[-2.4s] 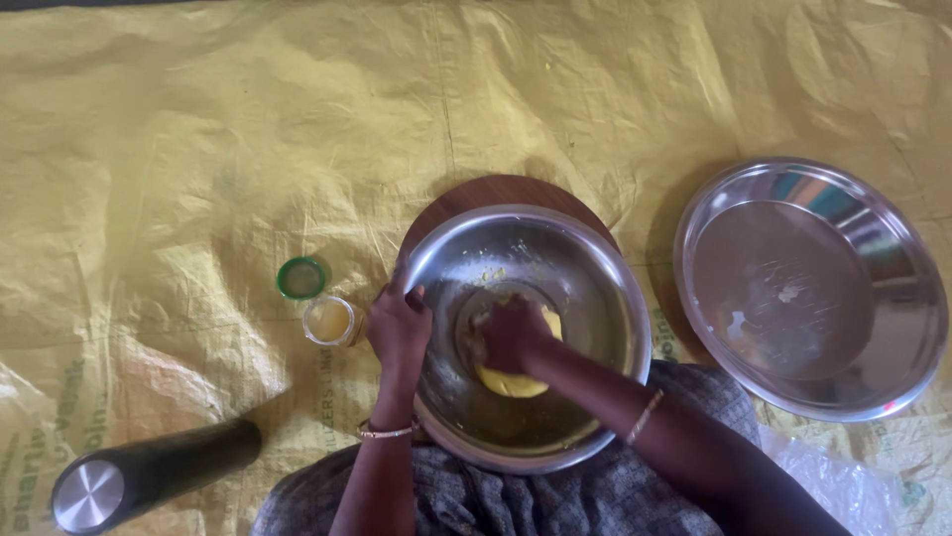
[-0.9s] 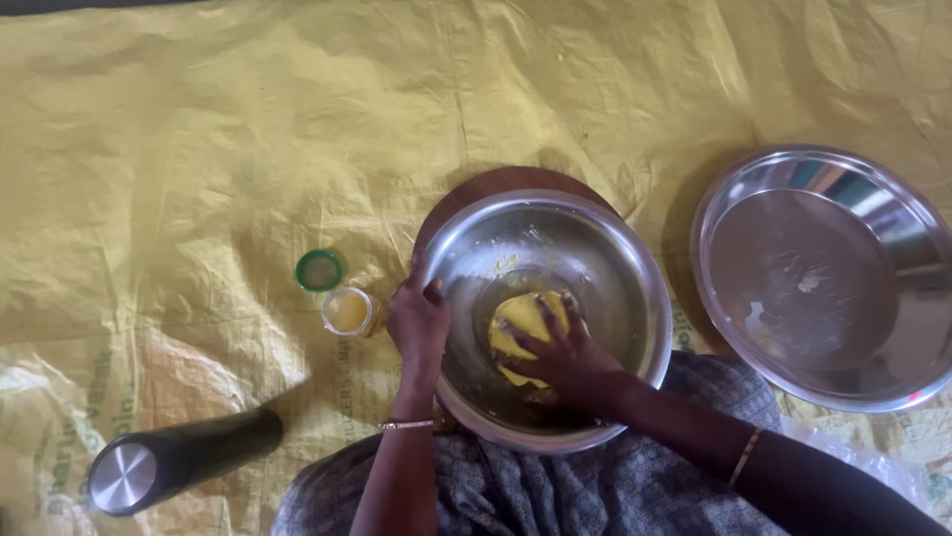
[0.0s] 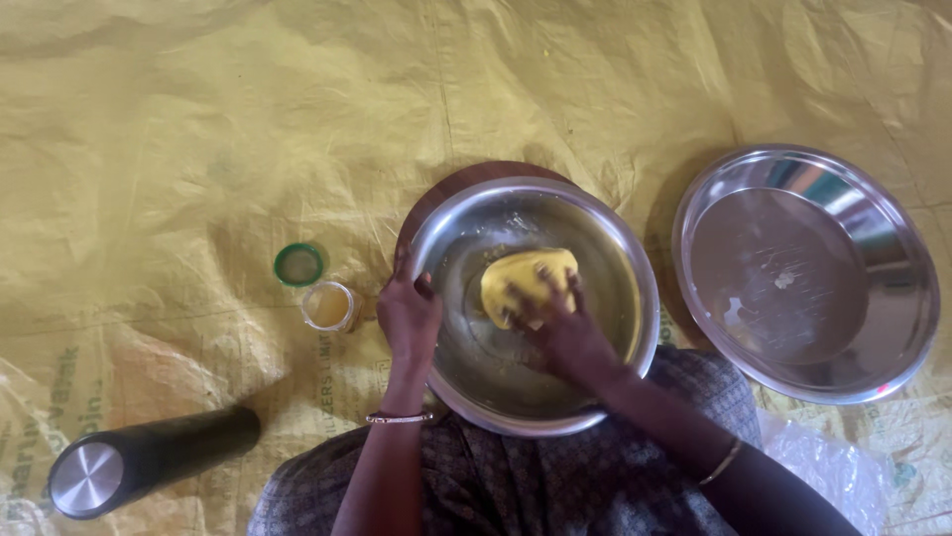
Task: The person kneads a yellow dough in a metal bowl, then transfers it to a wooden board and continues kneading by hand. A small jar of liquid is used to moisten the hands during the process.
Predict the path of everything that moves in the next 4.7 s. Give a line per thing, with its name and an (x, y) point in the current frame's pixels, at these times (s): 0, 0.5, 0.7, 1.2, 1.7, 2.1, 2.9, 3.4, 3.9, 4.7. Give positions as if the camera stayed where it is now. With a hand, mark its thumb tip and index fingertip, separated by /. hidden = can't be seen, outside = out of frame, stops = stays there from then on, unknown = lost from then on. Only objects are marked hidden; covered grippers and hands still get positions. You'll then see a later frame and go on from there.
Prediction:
yellow dough: (528, 287) (514, 311) (522, 321) (523, 319) (524, 330) stops
right hand: (511, 350)/(488, 305) (479, 311)/(479, 272) (491, 371)/(482, 312) (493, 319)/(503, 288) (520, 250)/(506, 254) (488, 263)/(481, 253) (466, 293)/(468, 291) (564, 221)/(558, 218) (563, 248)/(550, 252) (554, 258)/(560, 262)

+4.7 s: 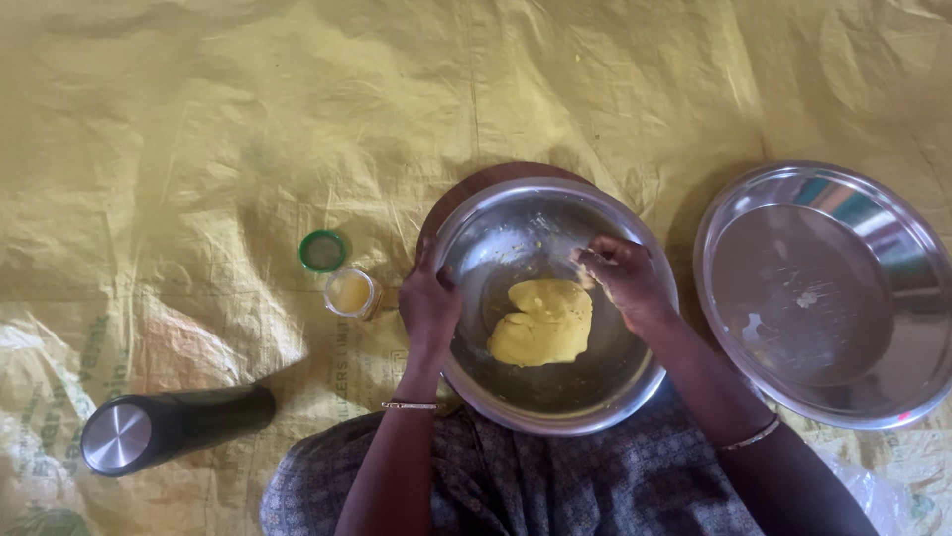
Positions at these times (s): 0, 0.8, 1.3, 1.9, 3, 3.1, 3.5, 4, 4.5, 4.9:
yellow dough: (541, 323) (516, 302) (567, 263) (542, 310) (534, 321) stops
steel mixing bowl: (552, 305) (551, 305) (552, 302) (545, 309) (537, 281) stops
left hand: (445, 273)/(432, 234) (446, 272)/(433, 233) (443, 272)/(435, 231) (439, 274)/(426, 235) (428, 266)/(409, 229) stops
right hand: (576, 261)/(582, 265) (498, 333)/(501, 274) (540, 260)/(569, 230) (527, 344)/(513, 288) (541, 253)/(534, 250) (531, 259)/(533, 251) (514, 272)/(510, 269) (483, 296)/(483, 299) (516, 240)/(511, 241) (512, 256)/(496, 246)

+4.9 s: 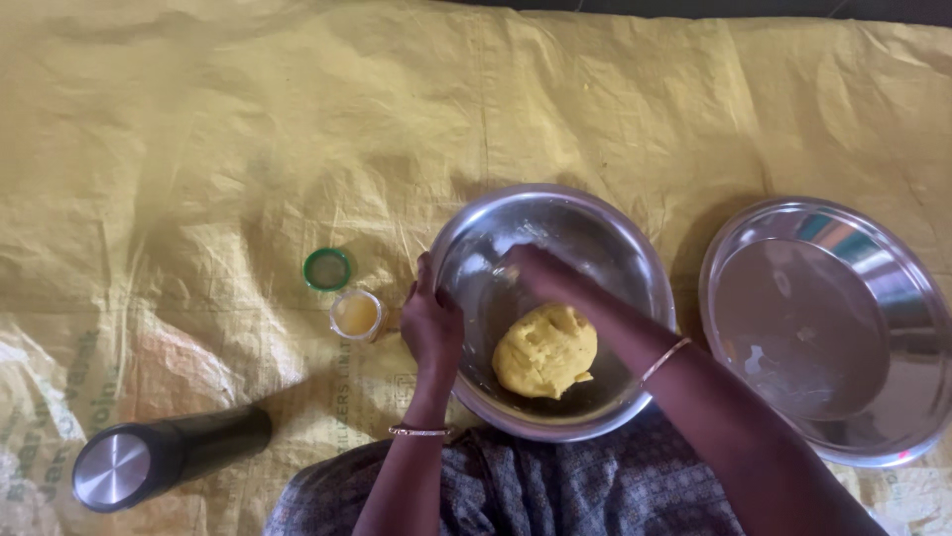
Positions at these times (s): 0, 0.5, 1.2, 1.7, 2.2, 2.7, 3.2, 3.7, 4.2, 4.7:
right hand: (522, 277)/(506, 267) (486, 293)/(481, 292) (560, 268)/(557, 264) (537, 270)/(531, 269) (480, 299)/(483, 303) (608, 285)/(610, 282) (588, 336)/(586, 313) (619, 281)/(604, 280) (625, 276)/(624, 283) (598, 278)/(599, 284)

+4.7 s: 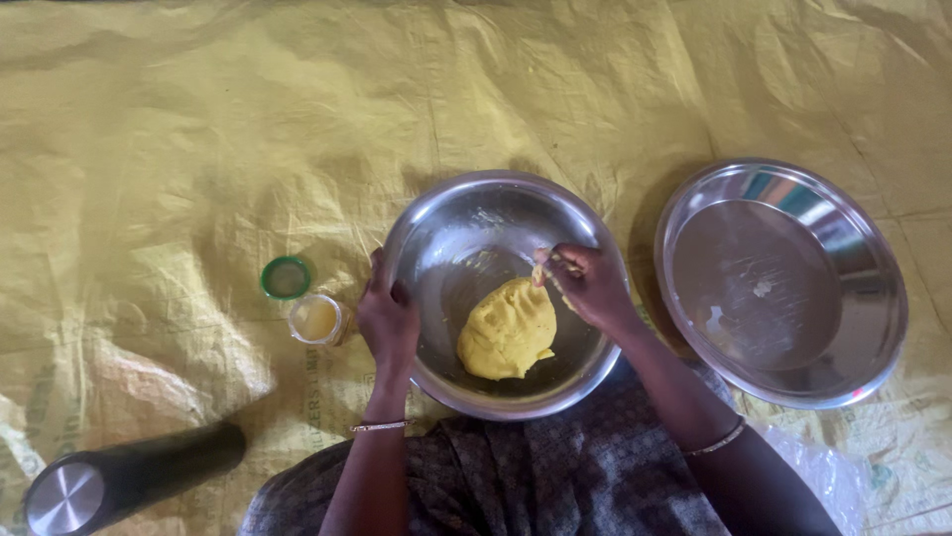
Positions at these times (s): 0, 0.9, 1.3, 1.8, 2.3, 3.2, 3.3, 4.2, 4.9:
yellow dough: (507, 329) (507, 329) (507, 329) (498, 321) (507, 326) (496, 331) (494, 331) (488, 346) (531, 265)
steel mixing bowl: (503, 295) (504, 295) (505, 293) (507, 293) (511, 290) (508, 295) (505, 299) (507, 313) (512, 314)
right hand: (543, 260)/(546, 266) (551, 270)/(546, 263) (549, 280)/(540, 273) (488, 333)/(501, 283) (498, 289)/(500, 271) (483, 307)/(481, 264) (480, 310)/(482, 271) (479, 382)/(484, 303) (532, 273)/(563, 224)

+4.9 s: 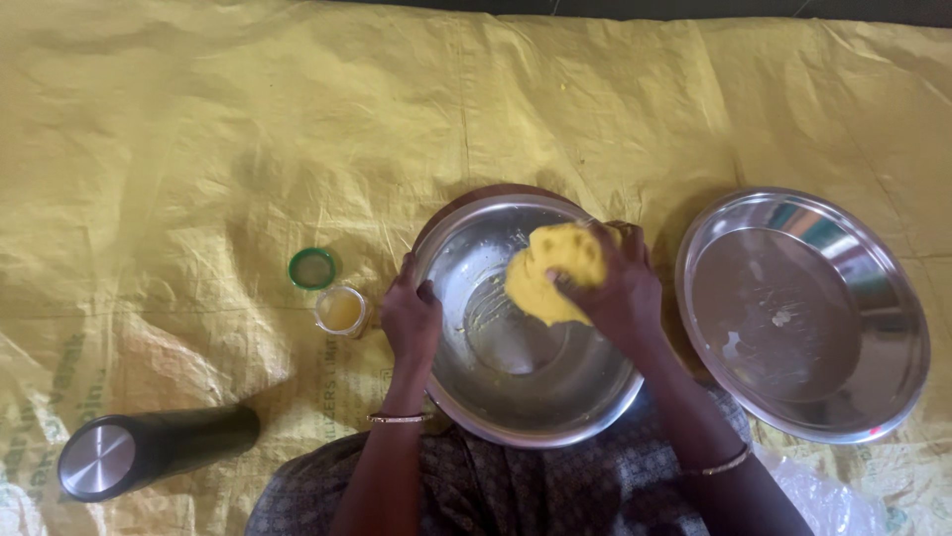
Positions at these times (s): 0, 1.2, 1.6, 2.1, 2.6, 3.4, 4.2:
yellow dough: (556, 274) (544, 318) (568, 272) (554, 309) stops
right hand: (559, 281)/(592, 236) (497, 336)/(506, 288) (549, 305)/(565, 259) (536, 262)/(540, 258) (486, 298)/(492, 292) (476, 324)/(466, 320) (479, 331)/(478, 325)

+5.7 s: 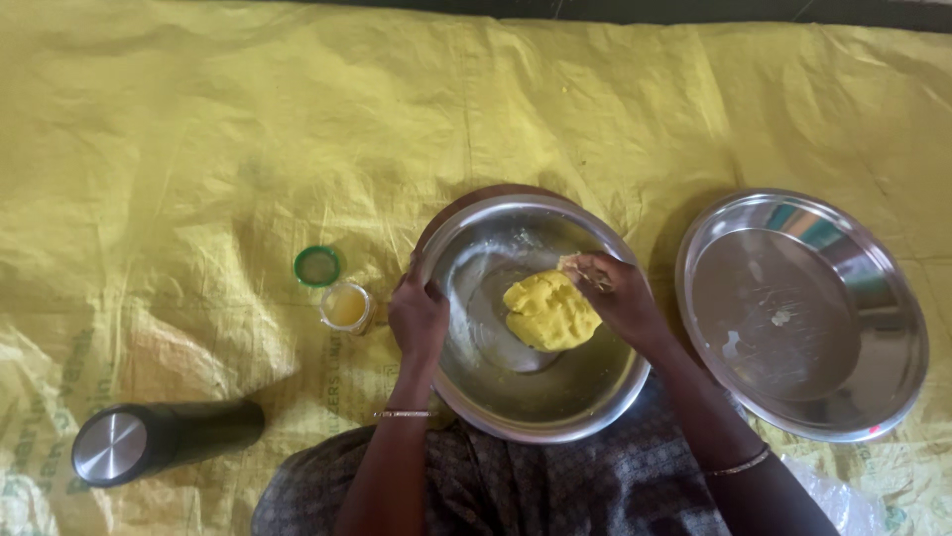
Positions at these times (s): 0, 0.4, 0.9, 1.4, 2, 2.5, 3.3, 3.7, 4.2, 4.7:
right hand: (574, 280)/(572, 264) (485, 303)/(471, 295) (490, 358)/(484, 349) (557, 282)/(560, 287) (589, 277)/(586, 270) (590, 272)/(582, 282) (595, 302)/(590, 294) (601, 287)/(596, 283) (544, 283)/(541, 256) (526, 321)/(527, 264)

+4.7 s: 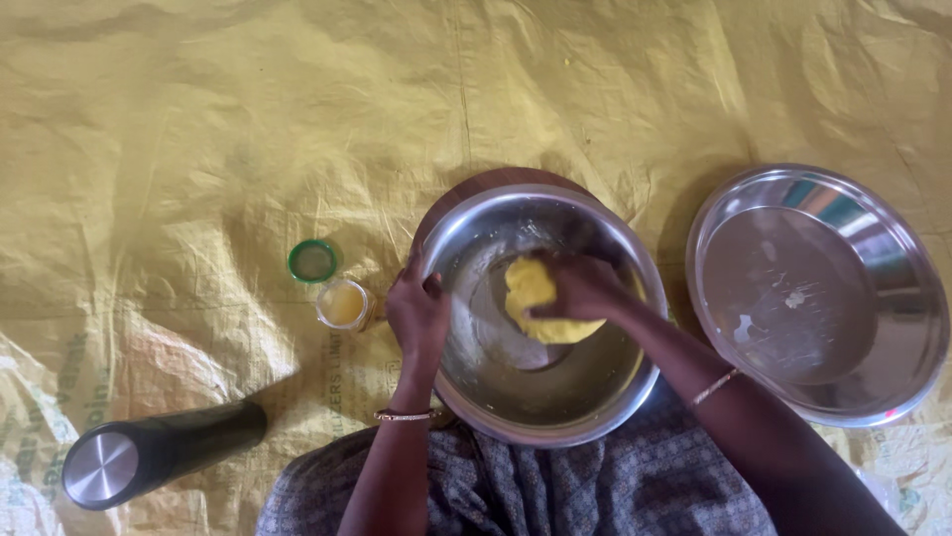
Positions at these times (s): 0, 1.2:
right hand: (530, 318)/(530, 256) (567, 299)/(585, 261)

